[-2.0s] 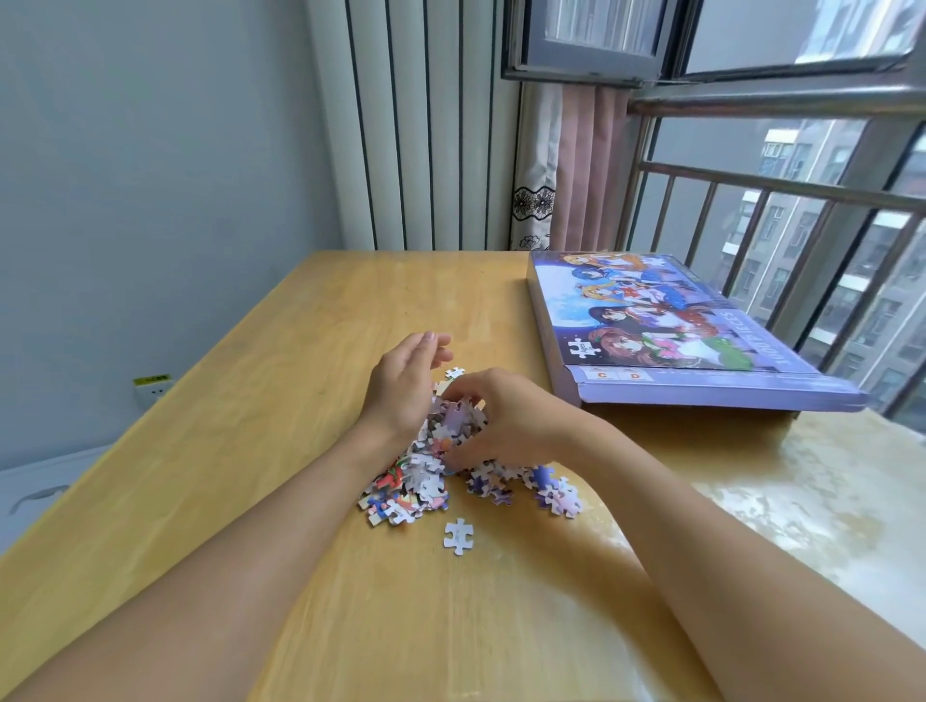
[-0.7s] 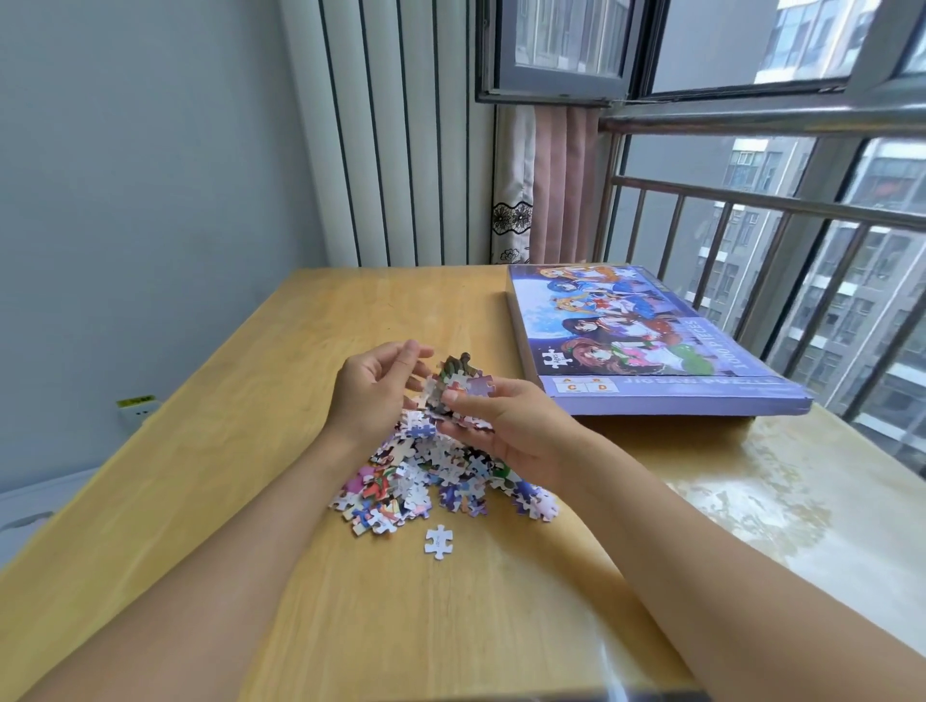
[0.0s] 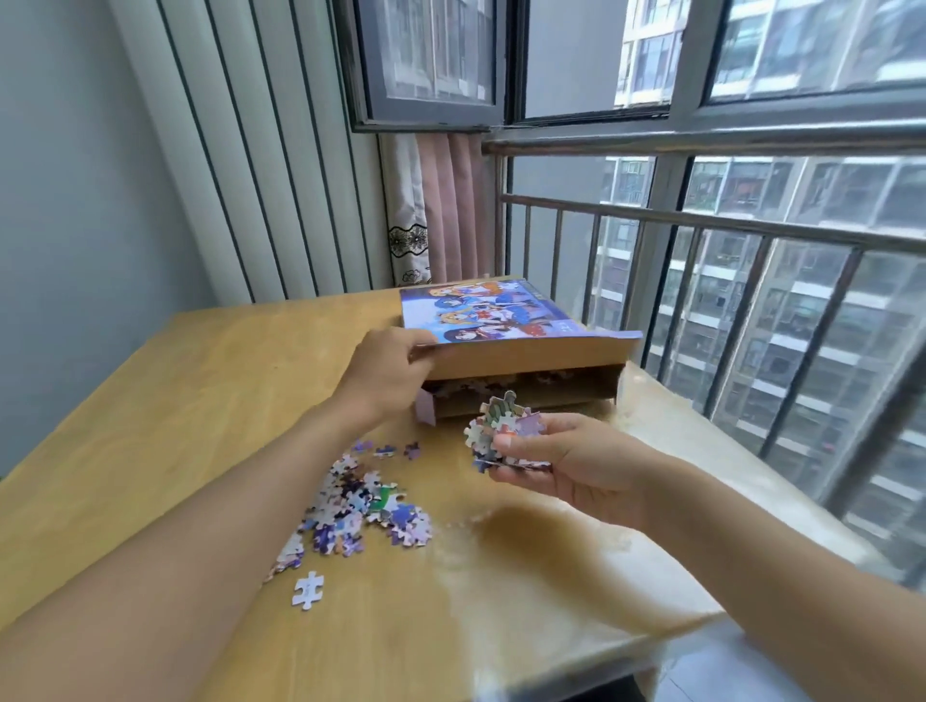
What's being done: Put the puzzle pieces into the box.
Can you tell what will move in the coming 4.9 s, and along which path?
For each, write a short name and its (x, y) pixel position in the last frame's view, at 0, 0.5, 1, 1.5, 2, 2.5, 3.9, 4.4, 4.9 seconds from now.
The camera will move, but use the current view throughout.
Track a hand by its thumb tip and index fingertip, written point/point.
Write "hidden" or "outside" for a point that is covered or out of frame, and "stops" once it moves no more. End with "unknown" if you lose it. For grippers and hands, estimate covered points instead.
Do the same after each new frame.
purple puzzle box: (503, 340) (525, 320) (520, 320) (514, 313) (485, 228) (482, 211) (502, 338) stops
pile of puzzle pieces: (347, 510) (347, 510) (347, 510) (347, 510) (347, 510) (347, 510) (312, 492) (316, 502) (316, 504)
handful of puzzle pieces: (503, 433) (524, 368) (500, 343) hidden hidden hidden hidden hidden hidden
left hand: (443, 351)/(444, 359) (458, 292)/(459, 301) (453, 294)/(458, 293) (447, 283)/(451, 299) (405, 151)/(370, 124) (390, 145)/(359, 103) (245, 448)/(245, 438) (204, 412)/(259, 406) (202, 409)/(256, 405)
right hand: (493, 446)/(482, 442) (507, 357)/(502, 378) (524, 342)/(507, 327) (524, 349)/(531, 333) (540, 225)/(532, 229) (526, 177)/(524, 184) (259, 546)/(325, 417) (265, 567)/(259, 456) (264, 549)/(264, 450)

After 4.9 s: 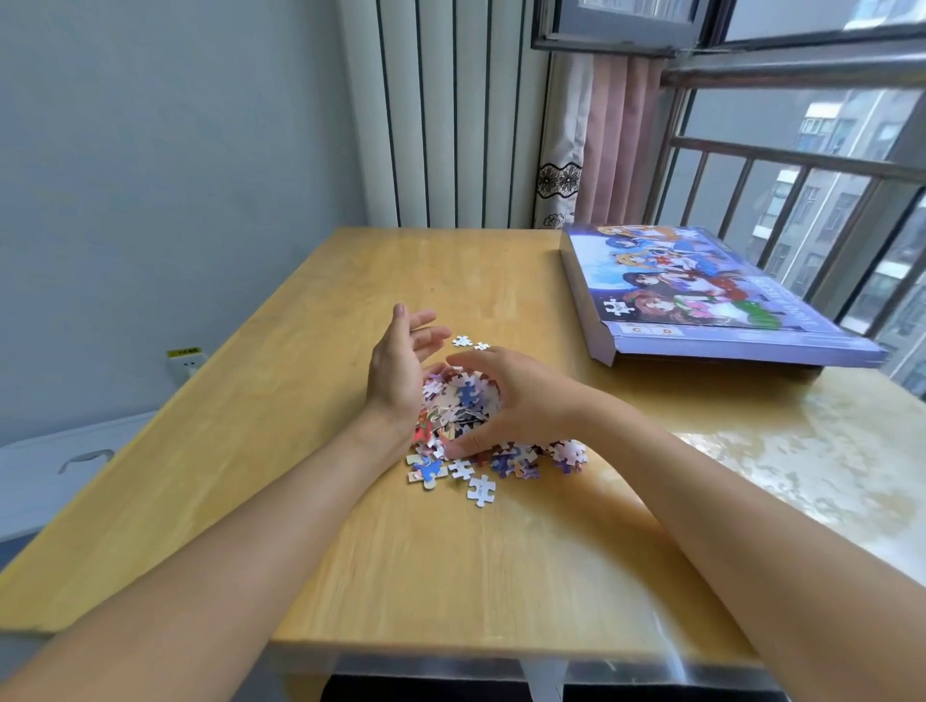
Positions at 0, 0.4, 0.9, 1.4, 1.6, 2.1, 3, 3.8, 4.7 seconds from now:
purple puzzle box: (689, 294) (689, 294) (689, 294) (689, 294) (689, 294) (702, 280) (725, 270) (740, 213) (679, 253)
pile of puzzle pieces: (463, 424) (490, 448) stops
handful of puzzle pieces: hidden (454, 394) (468, 367) (562, 361) (618, 380) (699, 351) (683, 294) hidden hidden
left hand: (397, 308)/(439, 316) (383, 301)/(427, 307) (378, 300)/(431, 311) (504, 323)/(519, 280) (559, 361)/(598, 304) (624, 250)/(623, 269) (642, 222)/(638, 245) (645, 154)/(646, 160) (573, 275)/(564, 233)
right hand: (446, 450)/(442, 360) (455, 422)/(466, 395) (465, 389)/(475, 385) (562, 379)/(559, 375) (618, 399)/(607, 392) (688, 356)/(682, 364) (710, 291)/(704, 267) (721, 272)/(686, 236) (677, 288)/(635, 279)

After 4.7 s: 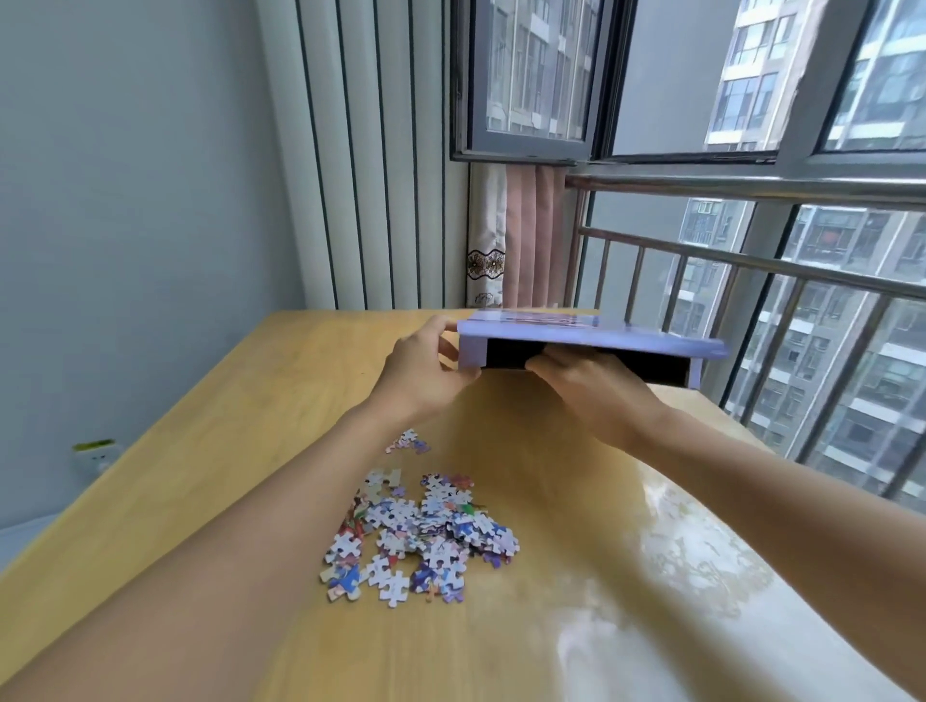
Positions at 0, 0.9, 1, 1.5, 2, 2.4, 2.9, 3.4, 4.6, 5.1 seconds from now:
purple puzzle box: (572, 342) (551, 388) (551, 388) (551, 388) (551, 388) (551, 388) (551, 388) (551, 388) (600, 335) (603, 336)
pile of puzzle pieces: (420, 536) (364, 513) (359, 511) (367, 510) (378, 490) (388, 511) (393, 512) (410, 518) stops
handful of puzzle pieces: hidden hidden hidden hidden hidden hidden (405, 493) (420, 475) (578, 385) (563, 359)
left hand: (479, 366)/(470, 328) (358, 420)/(388, 422) (346, 416)/(378, 422) (323, 572)/(352, 470) (356, 523)/(357, 477) (360, 491)/(359, 473) (369, 493)/(366, 477) (365, 455)/(362, 462) (523, 302)/(501, 324) (537, 296)/(502, 321)
right hand: (569, 374)/(537, 365) (345, 543)/(394, 424) (339, 552)/(386, 423) (368, 590)/(352, 459) (374, 527)/(380, 470) (400, 484)/(403, 466) (394, 554)/(385, 478) (423, 487)/(412, 479) (563, 366)/(555, 378) (601, 326)/(569, 317)

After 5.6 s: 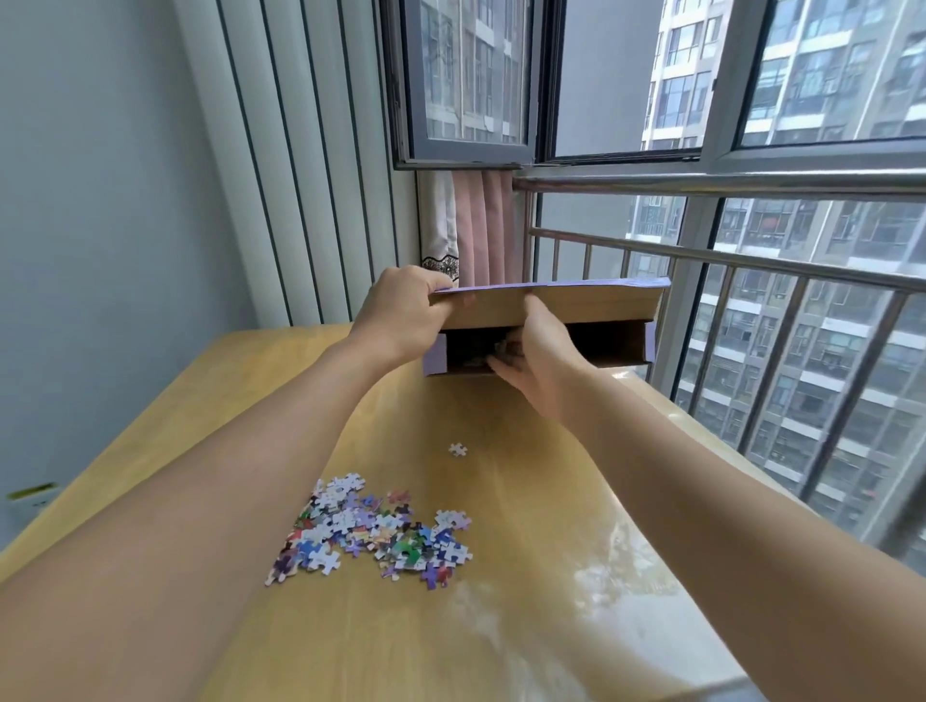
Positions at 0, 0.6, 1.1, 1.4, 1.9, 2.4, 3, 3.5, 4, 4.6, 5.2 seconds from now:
purple puzzle box: (538, 326) (513, 374) (497, 388) (497, 388) (497, 388) (497, 388) (507, 376) (548, 348) (553, 351) (531, 305) (533, 337)
pile of puzzle pieces: (370, 533) (370, 533) (352, 522) (327, 528) (324, 529) (377, 543) stops
handful of puzzle pieces: hidden hidden hidden hidden hidden (342, 496) (480, 470) (537, 387) (498, 387) hidden hidden
left hand: (464, 291)/(451, 319) (434, 379)/(434, 389) (301, 462)/(298, 456) (271, 441)/(308, 451) (226, 446)/(269, 451) (234, 443)/(273, 453) (417, 416)/(425, 410) (475, 316)/(455, 341) (488, 320)/(481, 343) (456, 270)/(445, 293) (461, 298)/(449, 323)
right hand: (512, 304)/(492, 322) (423, 494)/(419, 464) (364, 585)/(393, 461) (296, 597)/(322, 459) (286, 558)/(306, 508) (307, 525)/(329, 497) (445, 465)/(457, 470) (531, 362)/(536, 366) (563, 337)/(548, 344) (507, 323)/(505, 336) (450, 404)/(460, 372)

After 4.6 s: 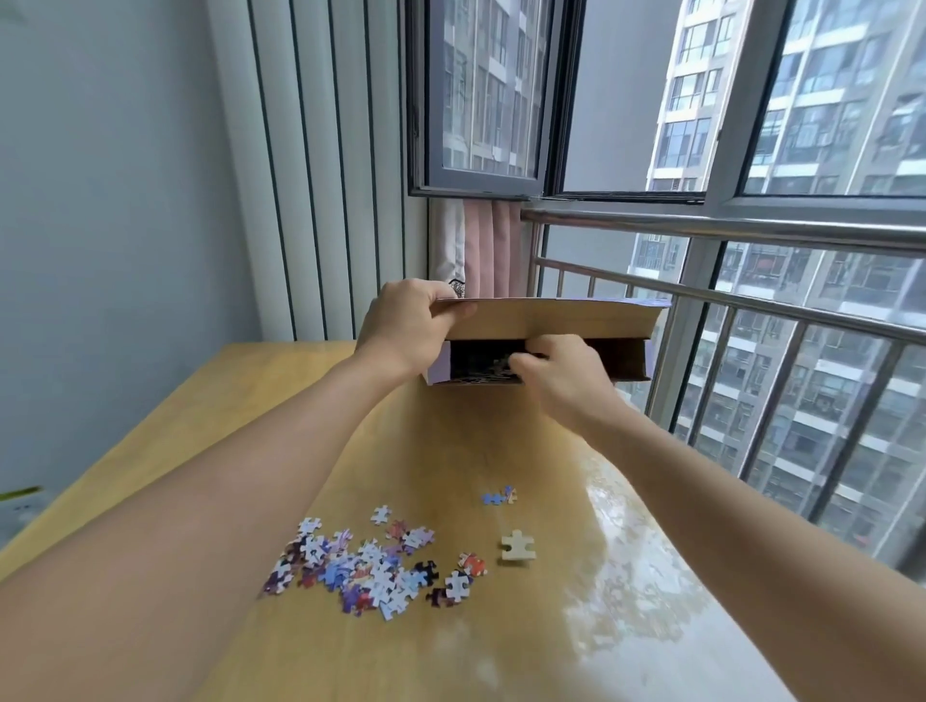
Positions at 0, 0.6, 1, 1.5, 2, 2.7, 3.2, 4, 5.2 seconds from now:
purple puzzle box: (543, 337) (543, 369) (520, 315) (514, 317) (513, 407) (503, 419) stops
pile of puzzle pieces: (369, 567) (369, 567) (369, 567) (369, 567) (369, 567) (416, 570) (389, 569) (355, 574) (405, 587)
left hand: (472, 299)/(459, 321) (475, 327)/(461, 351) (449, 270)/(444, 257) (421, 288)/(418, 294) (428, 430)/(433, 433) (404, 530)/(403, 508) (335, 469)/(375, 467) (313, 462)/(344, 476) (338, 445)/(381, 464)
right hand: (519, 354)/(515, 367) (457, 431)/(467, 399) (568, 343)/(559, 347) (548, 350)/(550, 356) (503, 557)/(488, 493) (452, 561)/(450, 539) (390, 662)/(402, 508) (332, 605)/(348, 534) (387, 458)/(396, 463)

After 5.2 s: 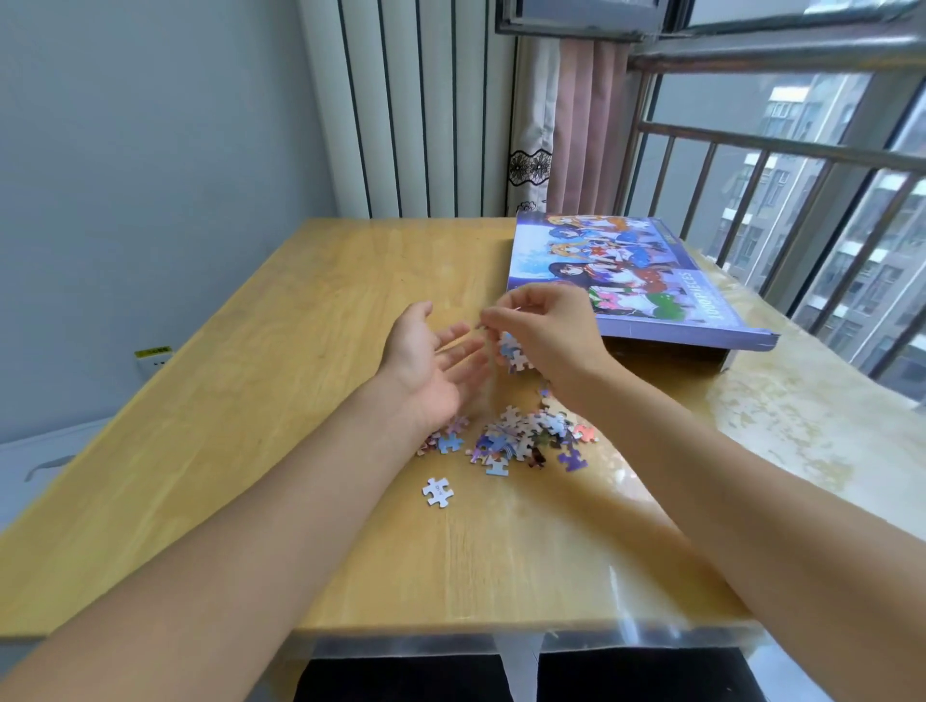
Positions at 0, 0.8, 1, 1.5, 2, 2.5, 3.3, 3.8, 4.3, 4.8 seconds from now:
pile of puzzle pieces: (514, 437) (514, 437) (485, 438) (499, 452) stops
handful of puzzle pieces: (514, 352) (410, 356) (403, 366) (416, 361) (425, 357) (447, 360) (434, 361) (439, 363) (446, 363) (428, 360)
left hand: (433, 303)/(476, 326) (396, 337)/(423, 317) (386, 355)/(415, 328) (392, 346)/(429, 326) (404, 345)/(434, 323) (421, 344)/(462, 329) (412, 348)/(444, 324) (404, 345)/(450, 324) (406, 340)/(455, 323) (404, 347)/(435, 322)
right hand: (484, 318)/(492, 324) (518, 483)/(530, 382) (477, 467)/(470, 403) (511, 416)/(505, 412) (444, 329)/(439, 304) (584, 463)/(573, 437) (522, 492)/(483, 412) (511, 476)/(496, 439) (504, 424)/(502, 402) (511, 425)/(508, 383)

